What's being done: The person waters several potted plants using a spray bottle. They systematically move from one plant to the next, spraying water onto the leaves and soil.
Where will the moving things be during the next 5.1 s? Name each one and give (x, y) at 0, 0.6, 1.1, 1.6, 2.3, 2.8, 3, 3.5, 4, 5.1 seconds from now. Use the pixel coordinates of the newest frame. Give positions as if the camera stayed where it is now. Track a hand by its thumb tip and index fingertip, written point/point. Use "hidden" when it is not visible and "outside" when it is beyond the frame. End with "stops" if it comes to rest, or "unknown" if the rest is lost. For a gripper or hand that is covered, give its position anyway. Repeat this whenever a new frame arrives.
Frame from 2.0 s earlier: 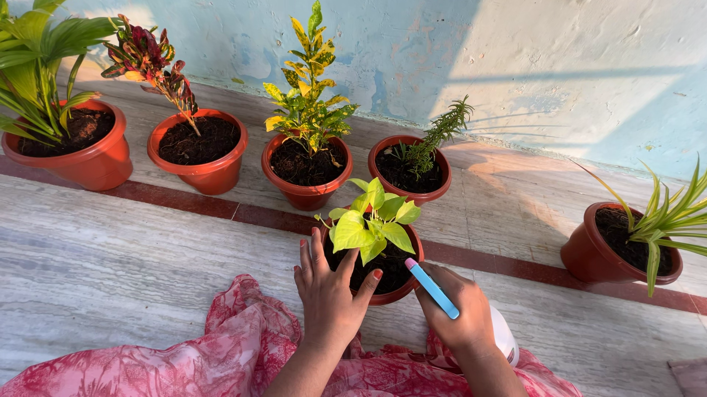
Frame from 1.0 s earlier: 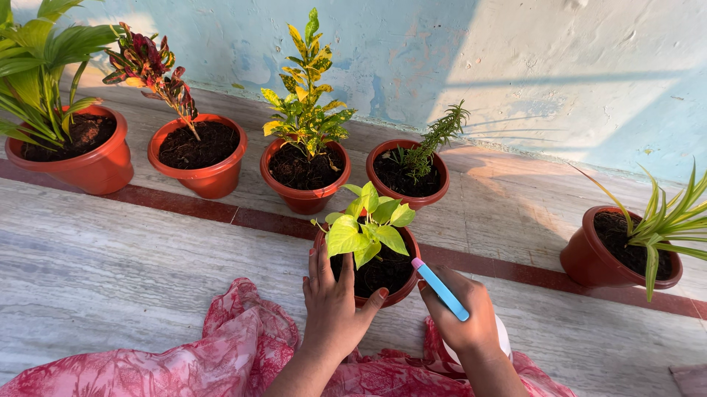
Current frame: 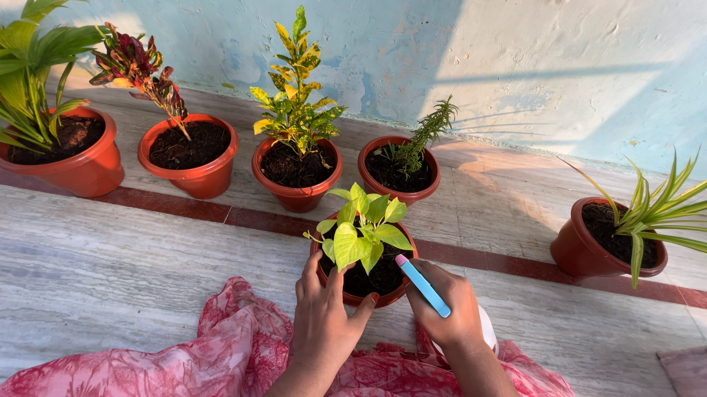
left hand: (372, 301)/(346, 256) (356, 313)/(339, 291) (363, 317)/(342, 294) (361, 324)/(342, 282) (348, 303)/(345, 286) (351, 293)/(345, 277) (362, 293)/(344, 274) (378, 270)/(377, 246) (373, 282)/(368, 279) (374, 289)/(368, 285)
right hand: (411, 286)/(407, 263) (409, 283)/(405, 269) (423, 280)/(422, 269) (416, 285)/(412, 270) (403, 300)/(404, 262) (418, 293)/(421, 284) (419, 288)/(418, 267) (419, 292)/(418, 262) (418, 297)/(416, 266) (413, 295)/(412, 267)

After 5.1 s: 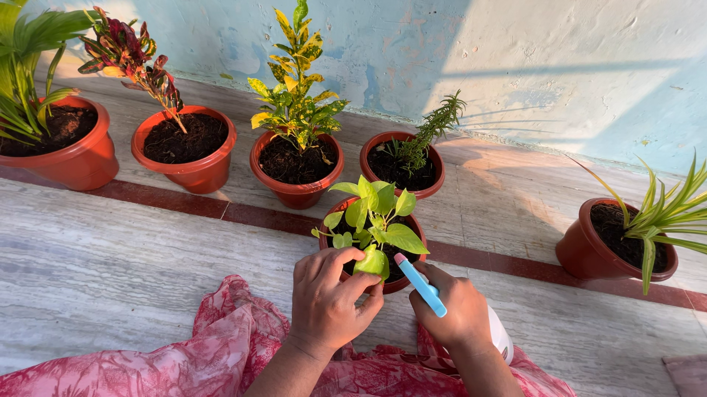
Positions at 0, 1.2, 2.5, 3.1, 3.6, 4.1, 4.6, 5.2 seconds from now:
left hand: (377, 288)/(371, 284) (398, 271)/(392, 237) (371, 283)/(371, 274) (376, 289)/(378, 281) (381, 291)/(381, 283) (385, 296)/(386, 288) stops
right hand: (416, 294)/(415, 265) (432, 284)/(431, 253) (422, 286)/(418, 261) stops

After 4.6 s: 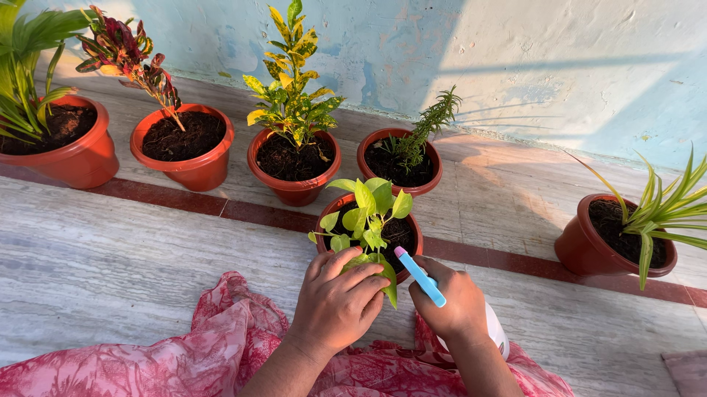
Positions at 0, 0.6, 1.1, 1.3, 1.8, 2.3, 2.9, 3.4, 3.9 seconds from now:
left hand: (382, 290)/(381, 283) (383, 293)/(383, 285) (382, 292)/(382, 284) (380, 291)/(381, 282) (381, 294)/(382, 283) (390, 291)/(379, 244) (354, 149)/(339, 135) (356, 164)/(350, 143) (358, 177)/(355, 150)
right hand: (417, 284)/(411, 258) (419, 283)/(416, 258) (418, 283)/(416, 257) (415, 287)/(413, 258) (410, 285)/(409, 260) (419, 281)/(420, 254) (419, 274)/(419, 247) stops

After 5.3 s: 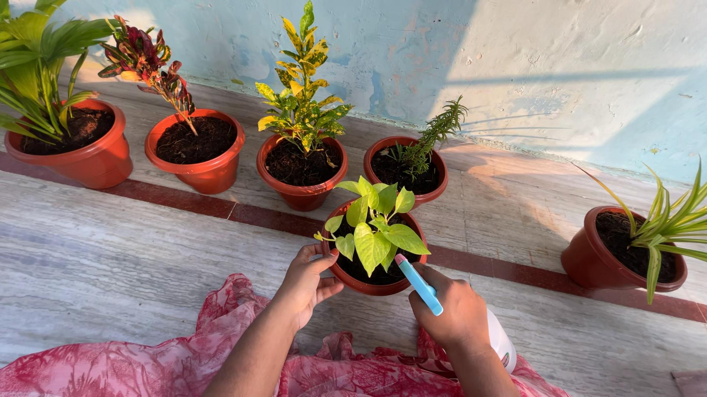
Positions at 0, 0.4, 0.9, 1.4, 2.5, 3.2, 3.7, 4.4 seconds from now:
left hand: (335, 252)/(332, 251) (347, 262)/(342, 264) (378, 275)/(346, 268) (316, 274)/(326, 271) (323, 260)/(332, 260) (345, 271)/(345, 275) (385, 290)/(382, 300) (343, 258)/(340, 260)

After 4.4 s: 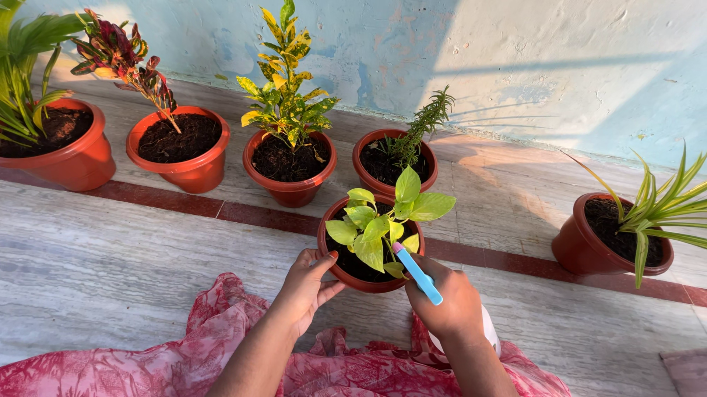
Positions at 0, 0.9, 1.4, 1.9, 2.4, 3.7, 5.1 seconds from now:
white spray bottle with blue head and pink nozzle: (441, 301) (438, 307) (437, 308) (432, 309) (426, 309) (421, 306) (432, 304)
red pot with lime-green pothos plant: (371, 241) (355, 233) (349, 231) stops
left hand: (333, 254)/(331, 257) (338, 265)/(329, 265) (358, 264)/(315, 236) (352, 243)/(344, 233) (329, 234)/(334, 220) (320, 243)/(340, 226) (322, 244)/(342, 227)
right hand: (412, 283)/(408, 258) (405, 286)/(403, 260) (407, 287)/(404, 261) (396, 293)/(397, 262) (395, 293)/(393, 264) (393, 289)/(389, 257) (402, 285)/(401, 262)

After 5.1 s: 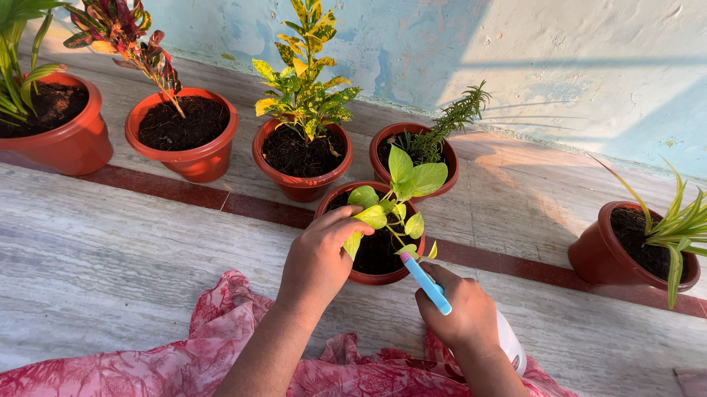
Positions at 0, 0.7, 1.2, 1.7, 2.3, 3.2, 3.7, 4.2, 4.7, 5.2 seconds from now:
white spray bottle with blue head and pink nozzle: (454, 313) (466, 303) (464, 306) (467, 310) (455, 312) (469, 313) (412, 330) (476, 291) (487, 286) (486, 289)
left hand: (341, 245)/(365, 229) (344, 248)/(369, 234) (327, 240)/(348, 221) (327, 240)/(348, 220) (360, 242)/(371, 199) (343, 239)/(332, 217) (361, 227)/(349, 204) (334, 205)/(357, 208) (336, 202)/(361, 204) (335, 200)/(362, 202)
right hand: (423, 291)/(420, 266) (442, 283)/(438, 256) (438, 286)/(434, 265) (439, 292)/(437, 272) (428, 294)/(428, 262) (453, 280)/(448, 250) (399, 291)/(394, 265) (426, 262)/(427, 256) (440, 270)/(445, 271) (439, 272)/(446, 273)

